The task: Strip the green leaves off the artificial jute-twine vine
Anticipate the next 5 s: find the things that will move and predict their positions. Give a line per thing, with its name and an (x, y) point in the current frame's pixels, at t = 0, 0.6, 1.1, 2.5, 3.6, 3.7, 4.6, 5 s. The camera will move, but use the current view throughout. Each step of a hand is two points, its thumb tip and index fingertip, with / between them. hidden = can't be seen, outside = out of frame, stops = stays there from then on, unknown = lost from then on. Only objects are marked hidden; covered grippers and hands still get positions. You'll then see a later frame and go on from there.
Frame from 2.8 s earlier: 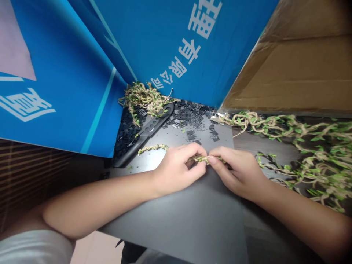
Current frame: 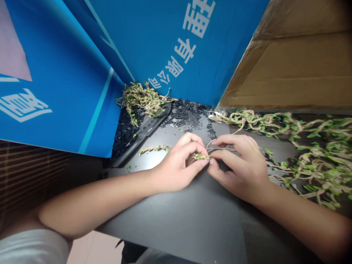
left hand: (209, 162)/(208, 160) (205, 157)/(204, 155) (203, 158)/(205, 155) (200, 161)/(204, 161) (197, 157)/(202, 156) (196, 158)/(202, 156) (195, 155)/(201, 153) (195, 155)/(200, 153)
right hand: (213, 158)/(212, 159) (210, 159)/(212, 157) (209, 158)/(210, 155) (210, 162)/(211, 161) (210, 160)/(209, 159) (209, 162)/(210, 162) (210, 165)/(213, 165) (210, 157)/(210, 157)

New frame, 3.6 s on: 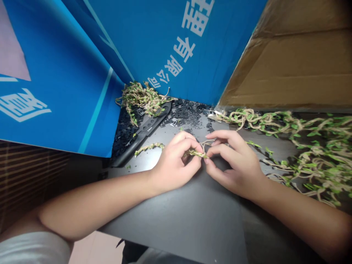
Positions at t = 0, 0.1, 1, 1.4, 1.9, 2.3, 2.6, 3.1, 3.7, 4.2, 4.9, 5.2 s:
short braided jute vine with green leaves: (193, 153) (193, 153) (191, 151) (191, 151) (192, 151) (192, 152) (192, 152) (192, 152) (190, 149) (187, 146) (193, 154) (196, 157)
left hand: (197, 157)/(202, 155) (196, 157)/(203, 156) (195, 154)/(201, 152) (195, 154)/(200, 153) (195, 155)/(200, 154) (196, 156)/(201, 156) (196, 155)/(200, 155) (196, 155)/(200, 156) (195, 152)/(198, 152) (193, 148)/(195, 149) (206, 157)/(203, 156) (203, 162)/(204, 160)
right hand: (210, 159)/(209, 158) (210, 161)/(210, 161) (210, 164)/(213, 165) (210, 156)/(210, 156) (214, 166)/(217, 172) (216, 168)/(221, 177) (216, 166)/(218, 171) (221, 169)/(229, 182) (213, 166)/(220, 174) (239, 158)/(233, 153) (211, 152)/(209, 156) (218, 154)/(207, 147)

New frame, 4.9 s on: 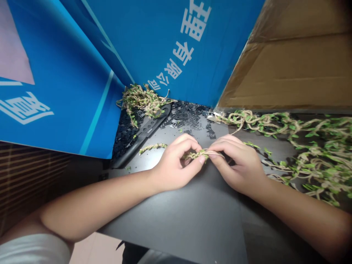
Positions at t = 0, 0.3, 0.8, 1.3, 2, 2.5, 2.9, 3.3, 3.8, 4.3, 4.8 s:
short braided jute vine with green leaves: (193, 155) (195, 158) (197, 165) (198, 163) (197, 162) (193, 160) (192, 155) (193, 157) (201, 162) (192, 159) (194, 156)
left hand: (205, 158)/(202, 157) (202, 163)/(203, 160) (205, 170)/(206, 166) (202, 166)/(206, 163) (203, 165)/(203, 164) (201, 163)/(201, 162) (199, 159)/(201, 157) (201, 160)/(200, 158) (202, 163)/(205, 162) (201, 160)/(203, 160) (204, 160)/(205, 159)
right hand: (210, 153)/(209, 157) (217, 154)/(206, 148) (205, 165)/(203, 169) (218, 150)/(213, 148) (234, 147)/(224, 143) (209, 169)/(211, 160) (208, 158)/(206, 156) (209, 158)/(209, 156) (211, 154)/(203, 148) (206, 168)/(206, 161) (211, 153)/(208, 154)

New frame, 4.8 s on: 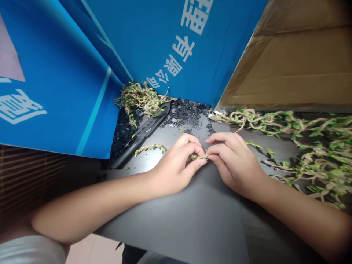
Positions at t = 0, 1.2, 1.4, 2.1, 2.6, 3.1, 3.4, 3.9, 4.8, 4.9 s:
short braided jute vine with green leaves: (194, 157) (192, 154) (192, 154) (193, 154) (192, 153) (188, 148) (189, 150) stops
left hand: (205, 160)/(205, 160) (203, 155)/(203, 158) (204, 156)/(204, 157) (199, 157)/(200, 155) (198, 158)/(200, 155) (194, 152)/(196, 150) (196, 154)/(197, 153) stops
right hand: (212, 154)/(208, 155) (210, 159)/(209, 156) (210, 158)/(209, 157) (209, 158)/(207, 156) (210, 161)/(210, 158) (216, 158)/(218, 164) (212, 153)/(214, 152) (214, 163)/(217, 168) (203, 166)/(208, 150) (202, 164)/(206, 152)

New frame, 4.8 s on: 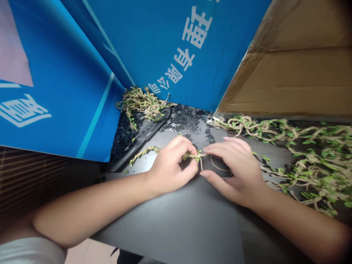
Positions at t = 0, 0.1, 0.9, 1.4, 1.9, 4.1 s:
short braided jute vine with green leaves: (188, 155) (189, 156) (199, 160) (190, 160) (191, 157) (295, 222)
left hand: (194, 160)/(197, 158) (194, 161)/(197, 159) (198, 162)/(197, 164) (200, 164)/(202, 159) (200, 162)/(201, 156) (208, 185)/(210, 178)
right hand: (202, 171)/(206, 155) (201, 169)/(204, 157) (204, 164)/(203, 165) (208, 159)/(204, 162) (208, 164)/(207, 166) unknown

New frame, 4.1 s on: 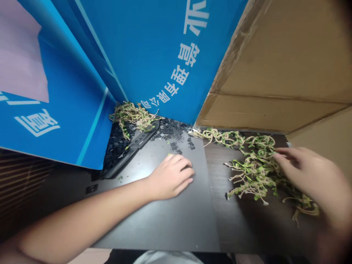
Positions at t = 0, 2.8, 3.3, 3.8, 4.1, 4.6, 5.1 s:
long jute vine strand with green leaves: hidden (252, 111) (233, 151) (220, 179) (188, 158) (187, 162) (184, 158)
left hand: (192, 180)/(193, 176) (152, 87)/(128, 112) unknown

